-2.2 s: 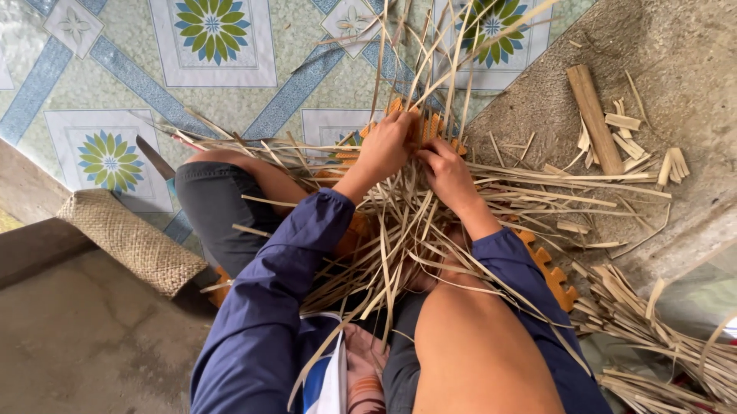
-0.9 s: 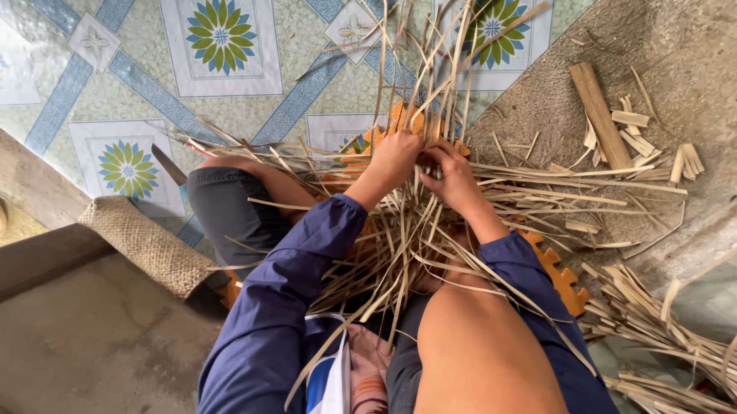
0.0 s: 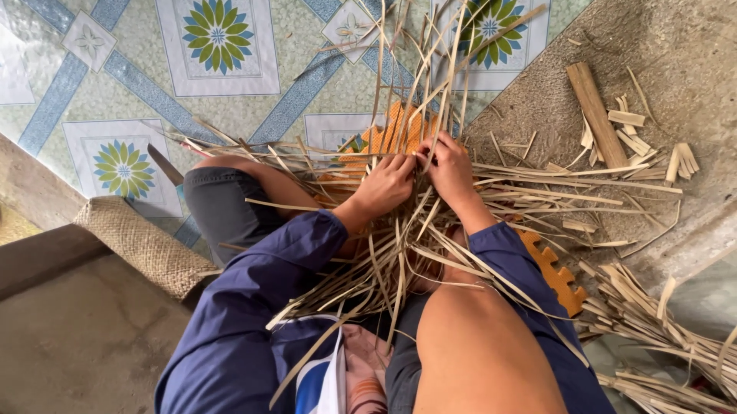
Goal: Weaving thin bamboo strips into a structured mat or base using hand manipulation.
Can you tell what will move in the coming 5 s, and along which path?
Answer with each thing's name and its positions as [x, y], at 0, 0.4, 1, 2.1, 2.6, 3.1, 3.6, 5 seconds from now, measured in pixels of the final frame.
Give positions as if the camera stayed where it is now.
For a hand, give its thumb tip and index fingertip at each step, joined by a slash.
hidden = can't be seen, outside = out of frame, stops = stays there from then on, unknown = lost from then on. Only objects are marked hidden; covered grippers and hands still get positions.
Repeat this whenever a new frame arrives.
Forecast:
left hand: [408, 171]/[408, 170] [411, 178]/[412, 172] [415, 167]/[421, 154] [419, 155]/[414, 152] [419, 172]/[420, 169] [425, 178]/[427, 174] [432, 160]/[430, 154] [424, 188]/[441, 169]
right hand: [419, 154]/[423, 151] [422, 152]/[424, 147] [427, 113]/[430, 114] [426, 160]/[425, 158] [427, 148]/[430, 146] [438, 126]/[440, 115] [434, 151]/[438, 145] [452, 97]/[458, 98]

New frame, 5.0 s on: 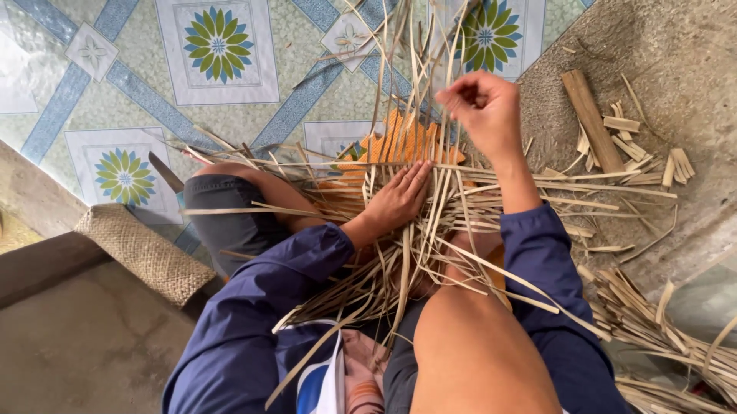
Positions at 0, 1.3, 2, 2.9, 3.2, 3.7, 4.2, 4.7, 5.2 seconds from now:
left hand: [416, 190]/[432, 171] [418, 170]/[417, 171] [426, 181]/[428, 179] [425, 163]/[423, 162] [426, 169]/[426, 166] [425, 190]/[430, 178] [432, 164]/[432, 158] [439, 158]/[435, 157] [434, 178]/[437, 170]
right hand: [439, 99]/[445, 100] [431, 160]/[432, 156] [434, 119]/[442, 118] [438, 165]/[437, 159] [436, 160]/[436, 155] [438, 132]/[439, 135] [434, 133]/[439, 126] [445, 165]/[444, 158] [439, 141]/[450, 136]

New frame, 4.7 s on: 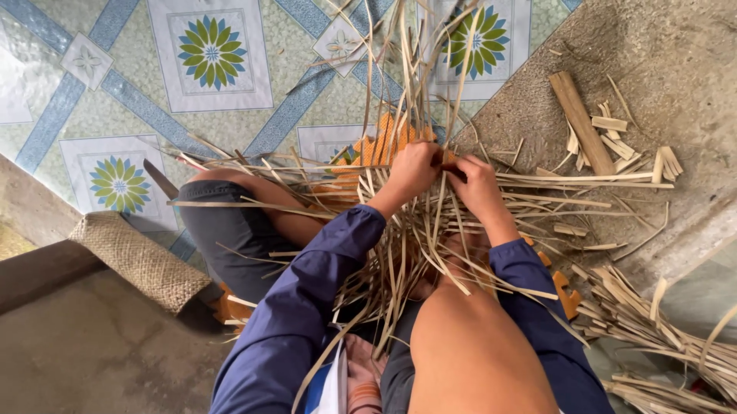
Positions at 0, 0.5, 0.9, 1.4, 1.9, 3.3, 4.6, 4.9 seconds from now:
left hand: [440, 164]/[437, 162] [435, 184]/[439, 175] [437, 186]/[443, 176] [446, 165]/[445, 164] [443, 177]/[442, 175] [384, 166]/[365, 128] [390, 173]/[382, 170] [393, 167]/[388, 160]
right hand: [446, 170]/[446, 164] [441, 146]/[451, 141] [449, 138]/[454, 129] [454, 169]/[455, 158] [453, 164]/[455, 158] [400, 172]/[398, 165] [402, 163]/[404, 168] [395, 169]/[401, 171]

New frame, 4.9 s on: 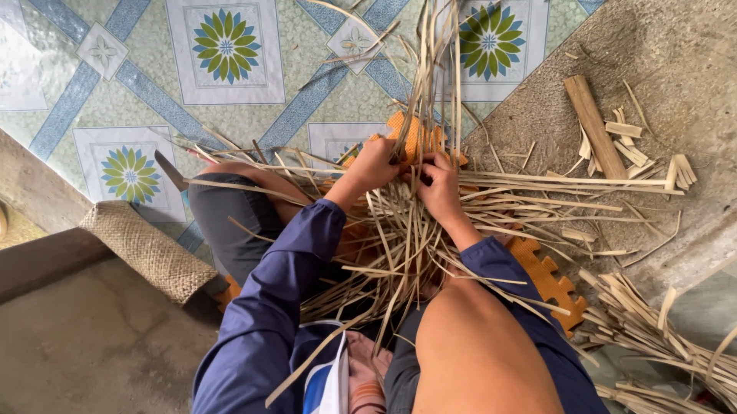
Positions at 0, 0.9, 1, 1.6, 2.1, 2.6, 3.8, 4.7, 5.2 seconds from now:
right hand: [404, 170]/[410, 173] [398, 185]/[397, 173] [400, 184]/[400, 176] [401, 185]/[405, 166] [404, 177]/[403, 171] [403, 173]/[405, 167] [407, 172]/[404, 167] [415, 163]/[410, 159] [414, 180]/[408, 180]

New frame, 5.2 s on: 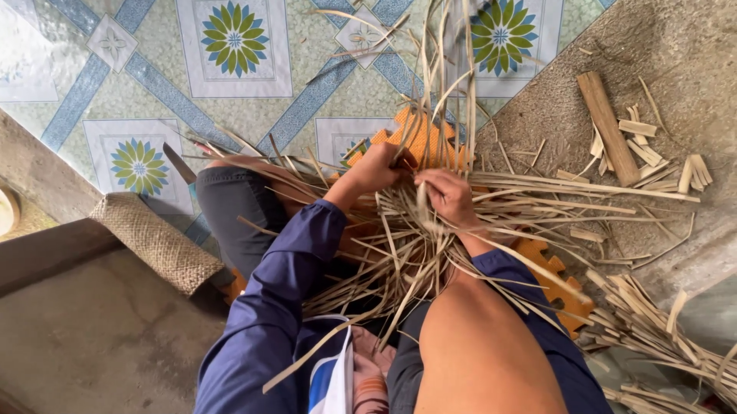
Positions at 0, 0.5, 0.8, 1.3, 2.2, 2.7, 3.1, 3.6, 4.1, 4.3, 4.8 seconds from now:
left hand: [409, 178]/[416, 168] [415, 179]/[416, 166] [418, 171]/[416, 159] [401, 176]/[406, 145] [409, 170]/[407, 143] [409, 174]/[404, 164] [407, 172]/[406, 167] [402, 175]/[399, 164] [405, 171]/[399, 159] [401, 174]/[399, 166] [399, 175]/[402, 171]
right hand: [421, 180]/[415, 179] [432, 165]/[424, 162] [411, 171]/[422, 172] [409, 185]/[416, 172] [411, 180]/[412, 171] [418, 173]/[418, 163] [411, 170]/[414, 161] [405, 175]/[408, 168] [415, 169]/[410, 173] [412, 167]/[413, 165] [416, 175]/[411, 166]

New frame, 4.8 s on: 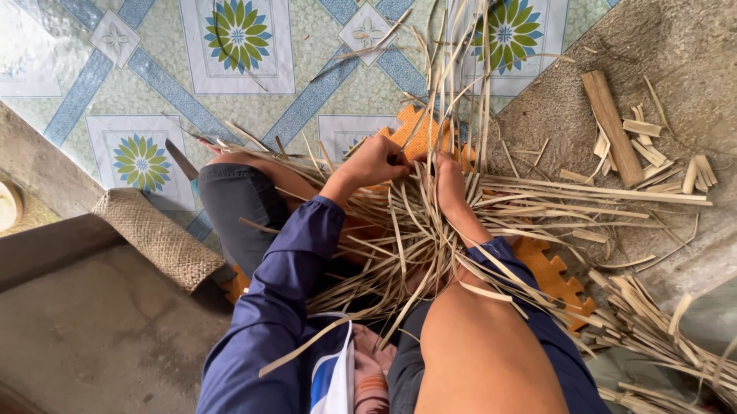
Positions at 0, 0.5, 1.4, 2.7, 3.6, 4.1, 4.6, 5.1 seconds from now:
partly woven bamboo strip mat: [432, 206] [431, 204] [430, 205] [425, 191] [431, 193] stops
left hand: [403, 173]/[406, 169] [407, 173]/[405, 160] [429, 165]/[420, 161] [399, 150]/[394, 151] [402, 157]/[402, 149] [403, 158]/[403, 141] [404, 155]/[401, 155] [406, 158]/[403, 157]
right hand: [419, 174]/[415, 165] [416, 156]/[427, 166] [417, 193]/[394, 197] [410, 160]/[408, 151] [414, 152]/[410, 150] [411, 151]/[409, 152] [407, 159]/[406, 162] [416, 148]/[410, 147]

